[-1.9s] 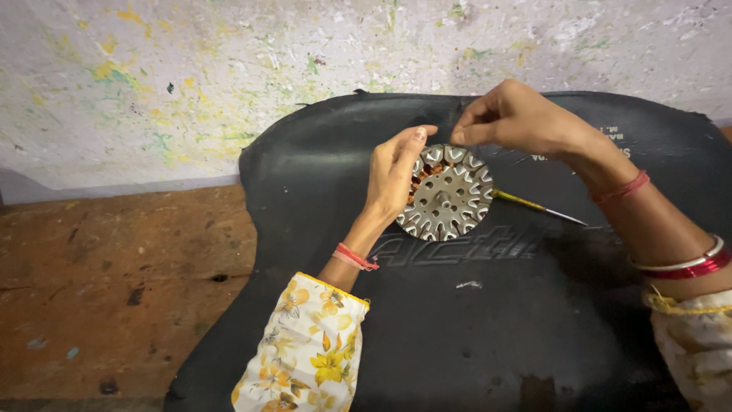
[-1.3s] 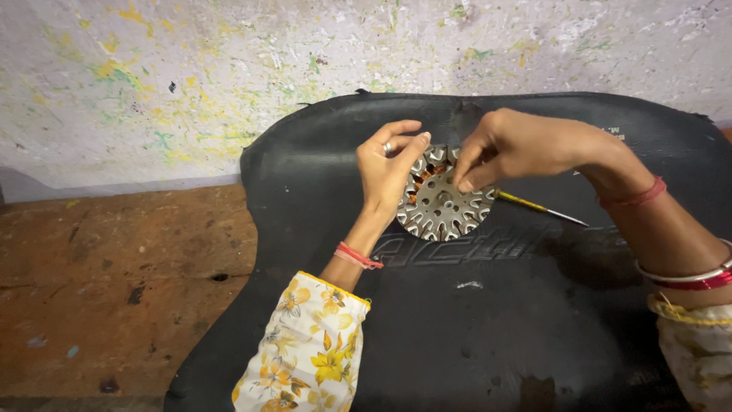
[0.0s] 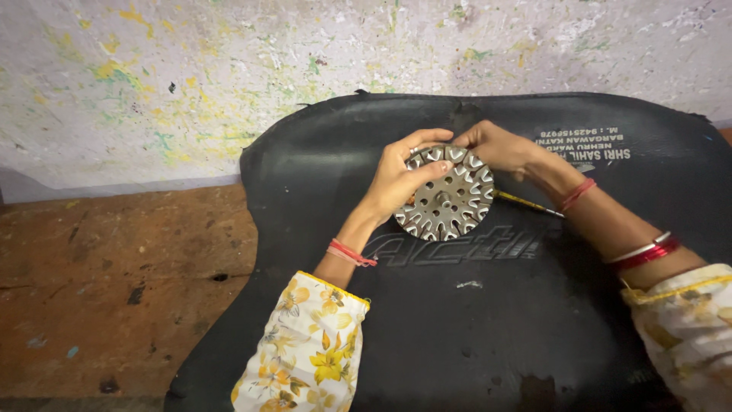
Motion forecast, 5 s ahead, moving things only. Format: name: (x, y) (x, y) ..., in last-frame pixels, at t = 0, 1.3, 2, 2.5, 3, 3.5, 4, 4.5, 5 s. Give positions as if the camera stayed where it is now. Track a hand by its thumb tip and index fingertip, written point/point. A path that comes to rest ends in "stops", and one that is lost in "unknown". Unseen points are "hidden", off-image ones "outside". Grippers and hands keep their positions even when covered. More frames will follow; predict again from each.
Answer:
thin copper wire: hidden (520, 162) (452, 135) (441, 147) (453, 173) (478, 189) (469, 142) (458, 144) (461, 139)
left hand: (446, 167)/(452, 137) (439, 160)/(447, 162) (435, 150)/(434, 157) (418, 137)/(427, 145) (428, 142)/(431, 139) (449, 173)/(447, 154) stops
right hand: (451, 166)/(446, 169) (546, 144)/(545, 147) (459, 122)/(458, 118) (452, 145)/(445, 136) (469, 174)/(447, 171) (492, 192)/(474, 191) (485, 131)/(476, 123) (468, 138)/(462, 132) (470, 130)/(468, 127)

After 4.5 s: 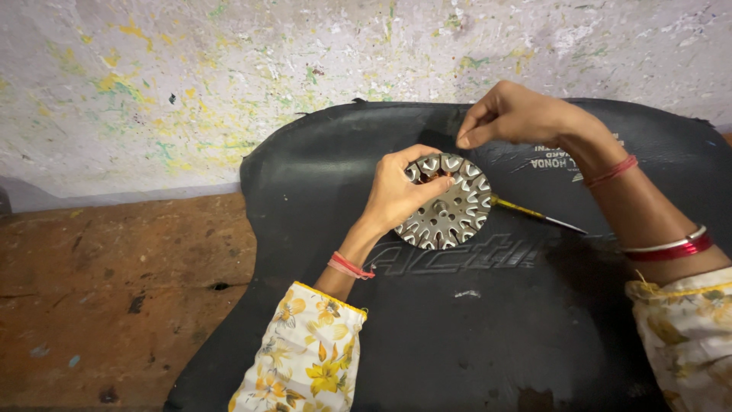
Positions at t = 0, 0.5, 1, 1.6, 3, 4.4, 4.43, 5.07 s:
thin copper wire: (456, 153) (460, 148) (448, 151) (446, 155) (468, 165) hidden hidden hidden
left hand: (450, 181)/(445, 163) (449, 181)/(446, 162) (433, 152)/(451, 151) (424, 145)/(431, 138) (450, 180)/(448, 159) (445, 184)/(449, 161) (444, 184)/(449, 162) (429, 162)/(441, 171)
right hand: (466, 147)/(461, 141) (469, 140)/(466, 136) (452, 156)/(448, 154) (455, 153)/(454, 150) (477, 162)/(475, 158) (462, 182)/(447, 182) (462, 181)/(448, 183) (476, 180)/(477, 189)

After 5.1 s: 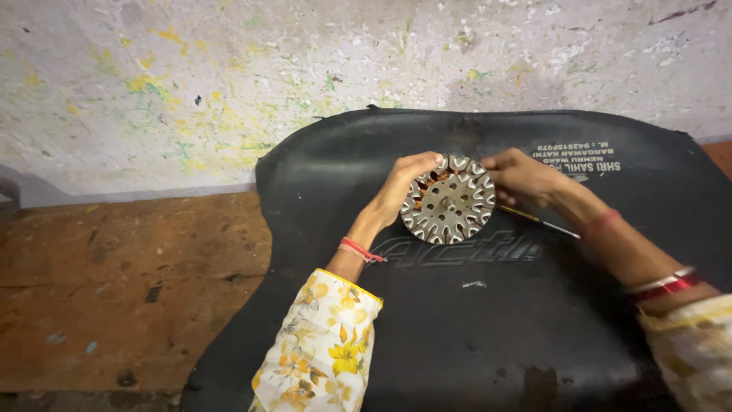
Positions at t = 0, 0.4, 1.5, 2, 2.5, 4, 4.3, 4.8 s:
thin copper wire: hidden hidden (509, 173) (511, 184) hidden (443, 153) (454, 154) (442, 150)
left hand: (436, 160)/(447, 169) (438, 164)/(449, 174) (436, 164)/(449, 170) (437, 166)/(447, 171) (438, 163)/(445, 174) (434, 155)/(440, 168) (434, 156)/(443, 168) (428, 144)/(443, 164)
right hand: (479, 177)/(479, 187) (603, 263)/(604, 277) outside (635, 101)/(633, 93) (497, 205)/(474, 180) (450, 158)/(434, 166) (462, 170)/(460, 178) (453, 147)/(454, 143)

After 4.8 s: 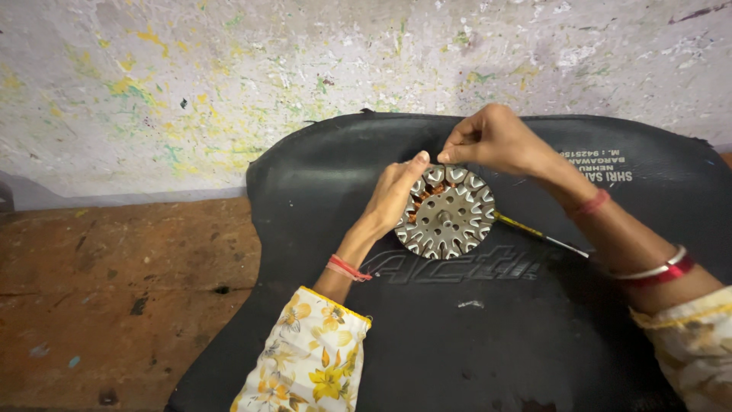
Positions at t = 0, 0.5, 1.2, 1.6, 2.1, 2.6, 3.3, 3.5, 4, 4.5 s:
thin copper wire: (437, 162) (443, 172) (464, 208) (470, 171) (464, 165) (465, 164) (450, 159) (444, 167) (455, 211) (472, 163)
left hand: (420, 156)/(438, 177) (423, 160)/(432, 169) (450, 193)/(445, 181) (450, 193)/(446, 183) (451, 193)/(447, 183) (450, 193)/(445, 183) (425, 155)/(438, 158) (422, 153)/(441, 167) (433, 164)/(435, 156) (451, 191)/(450, 177)
right hand: (448, 159)/(449, 155) (453, 172)/(451, 163) (474, 214)/(460, 208) (480, 164)/(479, 160) (470, 158)/(469, 154) (472, 159)/(470, 156) (458, 153)/(459, 153) (454, 166)/(454, 164) (464, 223)/(450, 216) (479, 155)/(478, 152)

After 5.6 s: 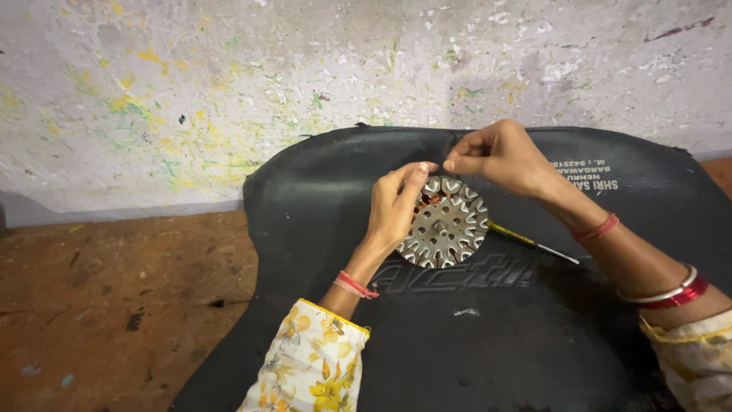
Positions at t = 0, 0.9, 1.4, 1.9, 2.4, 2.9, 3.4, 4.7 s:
thin copper wire: (441, 169) (458, 194) (463, 181) (459, 179) (446, 175) (445, 172) (434, 176) (455, 173)
left hand: (423, 168)/(432, 171) (445, 199)/(444, 185) (448, 199)/(446, 186) (448, 201)/(445, 188) (445, 204)/(439, 166) (425, 173)/(432, 167) (419, 167)/(432, 173) (447, 201)/(445, 186)
right hand: (452, 166)/(453, 166) (467, 194)/(460, 190) (471, 177)/(470, 174) (465, 175)/(462, 172) (457, 174)/(452, 172) (453, 167)/(455, 168) (442, 175)/(441, 173) (461, 169)/(461, 167)

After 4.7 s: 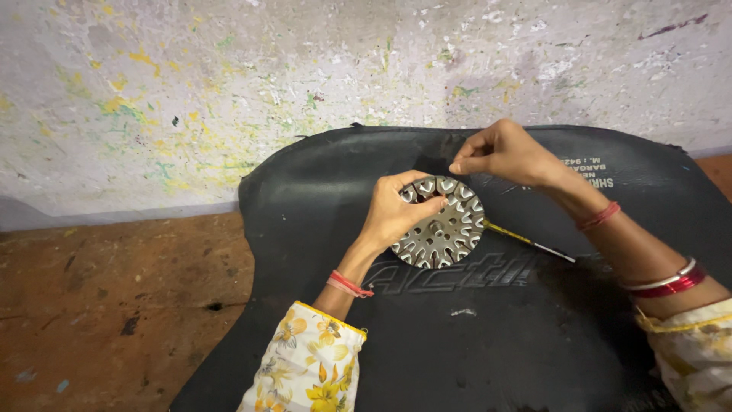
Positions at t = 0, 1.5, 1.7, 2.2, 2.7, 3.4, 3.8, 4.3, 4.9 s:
thin copper wire: (451, 174) (449, 203) (469, 189) (469, 221) (458, 179) (442, 177) (430, 177) (439, 180) (466, 201)
left hand: (444, 202)/(441, 187) (433, 188)/(435, 177) (443, 203)/(440, 184) (445, 201)/(440, 185) (446, 205)/(442, 186) (427, 176)/(433, 176) (413, 167)/(432, 182) (422, 170)/(432, 186) (439, 204)/(438, 198)
right hand: (458, 170)/(457, 168) (458, 208)/(453, 203) (478, 189)/(478, 183) (480, 227)/(465, 223) (466, 170)/(464, 168) (452, 173)/(454, 176) (437, 176)/(439, 177) (444, 180)/(442, 177) (475, 203)/(468, 198)

